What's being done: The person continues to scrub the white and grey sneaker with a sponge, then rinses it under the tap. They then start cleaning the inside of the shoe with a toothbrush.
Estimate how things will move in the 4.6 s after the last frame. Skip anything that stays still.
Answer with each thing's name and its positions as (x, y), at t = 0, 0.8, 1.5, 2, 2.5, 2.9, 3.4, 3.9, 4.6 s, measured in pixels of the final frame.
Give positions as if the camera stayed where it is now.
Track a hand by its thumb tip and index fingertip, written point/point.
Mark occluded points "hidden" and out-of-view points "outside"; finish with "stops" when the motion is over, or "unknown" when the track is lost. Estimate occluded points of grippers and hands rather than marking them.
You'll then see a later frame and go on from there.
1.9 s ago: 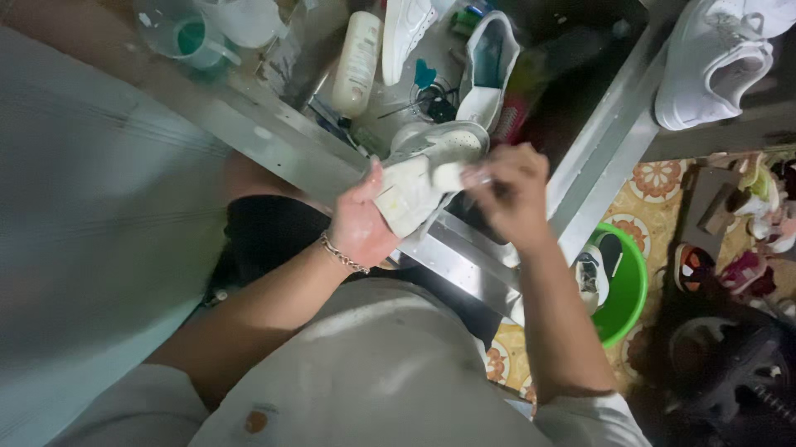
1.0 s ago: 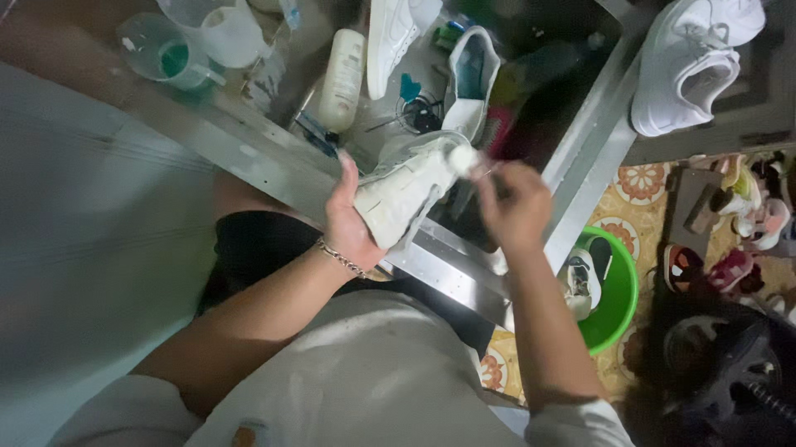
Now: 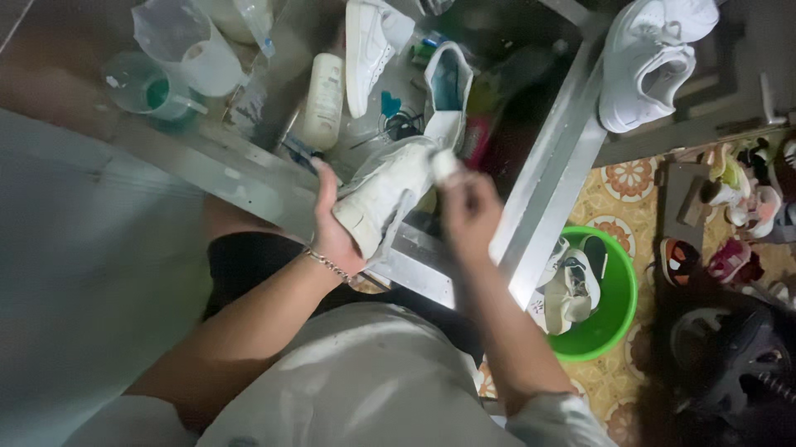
white and grey sneaker: (386, 196) (364, 204) (369, 230) (369, 230) (371, 229) (364, 214) (342, 206) (364, 214) (363, 217)
white scrubbing brush: (449, 171) (429, 184) (436, 200) (444, 196) (431, 195) (442, 141) (446, 162) (451, 184) (448, 190)
left hand: (313, 159)/(392, 162) (291, 159)/(373, 167) (326, 178)/(384, 194) (328, 182)/(392, 194) (329, 185)/(396, 195) (319, 173)/(374, 179) (332, 186)/(349, 182) (410, 246)/(414, 241) (398, 254)/(397, 247)
right hand: (450, 179)/(452, 184) (433, 194)/(437, 198) (433, 206)/(435, 211) (446, 195)/(454, 198) (425, 197)/(431, 199) (451, 147)/(462, 150) (400, 185)/(402, 183) (455, 201)/(465, 194) (452, 205)/(455, 206)

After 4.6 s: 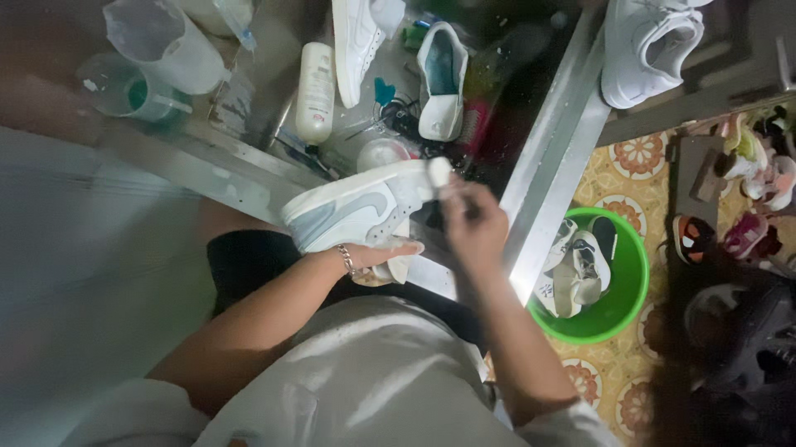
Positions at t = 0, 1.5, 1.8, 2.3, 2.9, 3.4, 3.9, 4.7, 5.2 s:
white and grey sneaker: (361, 209) (356, 216) (364, 228) (366, 226) (364, 226) (366, 221) (368, 216) (351, 192) (346, 195)
white scrubbing brush: (443, 178) (454, 181) (439, 189) (429, 190) (428, 179) (413, 200) (405, 200) (420, 165) (428, 147)
left hand: (396, 245)/(397, 238) (422, 263)/(419, 259) (387, 237)/(389, 223) (364, 226)/(364, 208) (351, 220)/(372, 206) (362, 221)/(380, 193) (360, 213)/(377, 191) (281, 162)/(358, 165) (318, 195)/(340, 172)
right hand: (447, 193)/(450, 194) (462, 191)/(467, 191) (449, 198)/(451, 203) (438, 195)/(441, 199) (441, 181)/(447, 183) (420, 209)/(424, 209) (412, 212)/(414, 213) (391, 169)/(404, 169) (431, 171)/(435, 148)

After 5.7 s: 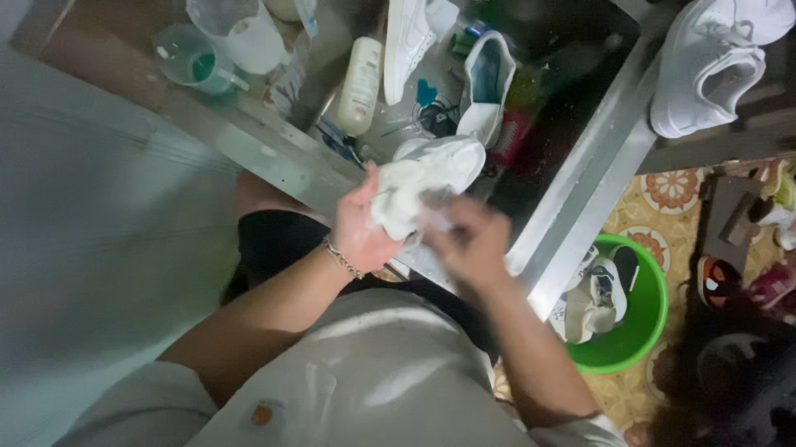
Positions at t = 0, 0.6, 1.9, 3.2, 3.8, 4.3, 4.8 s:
white and grey sneaker: (420, 181) (426, 176) (421, 184) (406, 189) (423, 172) (424, 170) (425, 179)
white scrubbing brush: (420, 211) (399, 207) (445, 193) (459, 175) (411, 204) (405, 198) (446, 172)
left hand: (374, 161)/(417, 163) (368, 169)/(410, 172) (382, 169)/(422, 166) (397, 254)/(394, 197) (416, 239)/(405, 186) (430, 227)/(418, 190) (426, 240)/(417, 189)
right hand: (416, 218)/(425, 217) (404, 212)/(412, 213) (445, 199)/(452, 194) (468, 199)/(469, 181) (409, 213)/(425, 210) (405, 208)/(416, 205) (446, 184)/(461, 186)

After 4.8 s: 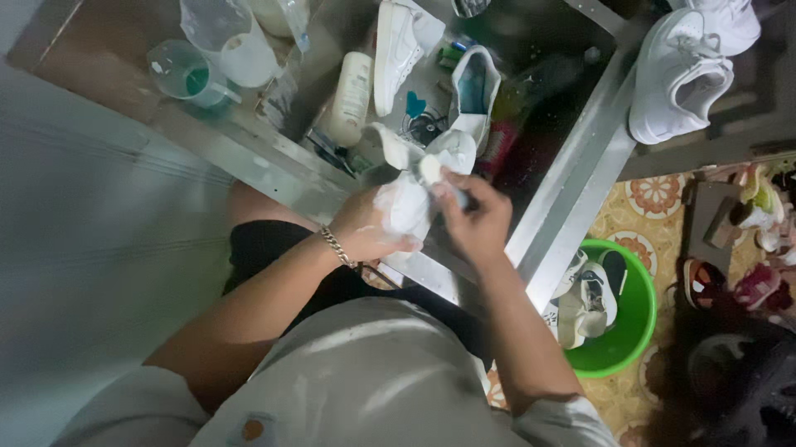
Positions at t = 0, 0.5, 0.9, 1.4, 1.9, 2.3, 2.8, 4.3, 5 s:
white and grey sneaker: (417, 184) (409, 182) (410, 182) (407, 181) (414, 175) (416, 178) (422, 176) (405, 188) (425, 166)
white scrubbing brush: (438, 176) (437, 186) (438, 166) (434, 178) (393, 219) (432, 208) (421, 231) (487, 188) (474, 196)
left hand: (419, 244)/(409, 194) (417, 242)/(402, 179) (430, 234)/(391, 184) (414, 243)/(383, 182) (407, 251)/(397, 191) (421, 259)/(405, 221) (427, 252)/(420, 222) (436, 215)/(434, 188) (421, 218)/(432, 174)
right hand: (437, 188)/(452, 189) (436, 197)/(442, 194) (446, 188)/(446, 178) (436, 190)/(441, 185) (394, 231)/(397, 222) (440, 221)/(445, 218) (429, 238)/(433, 235) (490, 202)/(496, 211) (492, 203)/(494, 214)

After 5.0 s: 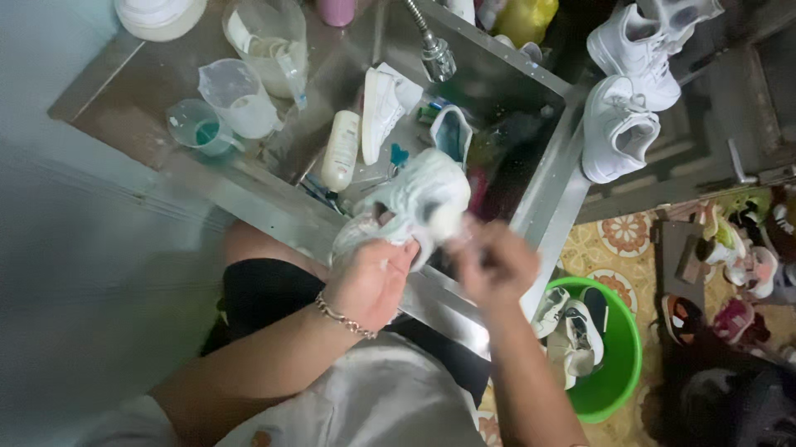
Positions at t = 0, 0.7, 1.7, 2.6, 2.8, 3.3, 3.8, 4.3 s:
white and grey sneaker: (408, 205) (387, 205) (377, 202) (385, 207) (387, 207) (388, 204) (410, 211) (427, 217)
white scrubbing brush: (449, 225) (437, 203) (406, 199) (442, 190) (429, 228) (408, 218) (450, 203) (496, 195)
left hand: (405, 250)/(415, 211) (381, 238)/(386, 207) (371, 234)/(375, 211) (382, 251)/(384, 229) (382, 240)/(382, 208) (386, 228)/(390, 221) (416, 240)/(410, 230) (447, 253)/(434, 228)
right hand: (464, 229)/(467, 239) (439, 213)/(452, 218) (420, 212)/(423, 218) (441, 201)/(456, 205) (431, 233)/(437, 238) (420, 228)/(430, 236) (448, 210)/(456, 203) (494, 200)/(505, 189)

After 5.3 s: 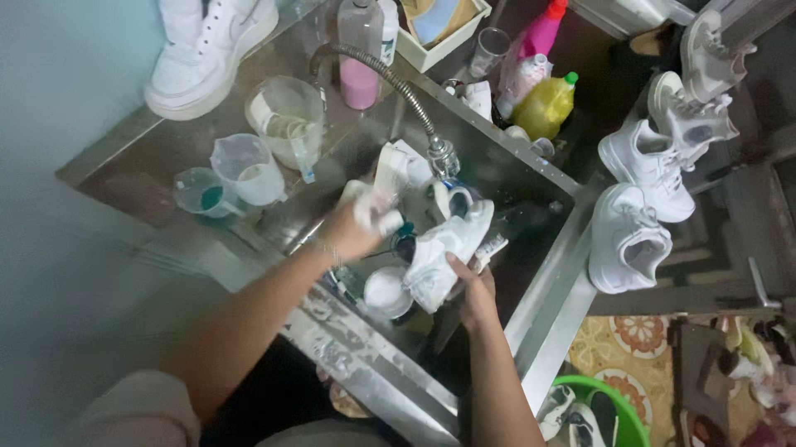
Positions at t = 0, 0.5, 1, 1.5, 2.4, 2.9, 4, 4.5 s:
white and grey sneaker: (445, 252) (436, 228) (453, 211) (497, 206) (456, 223) (443, 238) (462, 213) (470, 207)
white scrubbing brush: (490, 250) (478, 225) (499, 220) (528, 218) (498, 218) (487, 234) (491, 229) (525, 223)
left hand: (398, 221)/(386, 206) (373, 118)/(374, 132) (427, 202)/(417, 210) (470, 228)/(466, 205) (460, 151)/(453, 140) (462, 152)/(456, 126) (342, 131)/(325, 126) (347, 106)/(344, 114)
right hand: (446, 245)/(463, 246) (439, 233)/(447, 230) (454, 221)/(471, 218) (480, 210)/(508, 215) (460, 223)/(471, 225) (449, 250)/(461, 235) (450, 236)/(477, 222) (474, 221)/(494, 213)

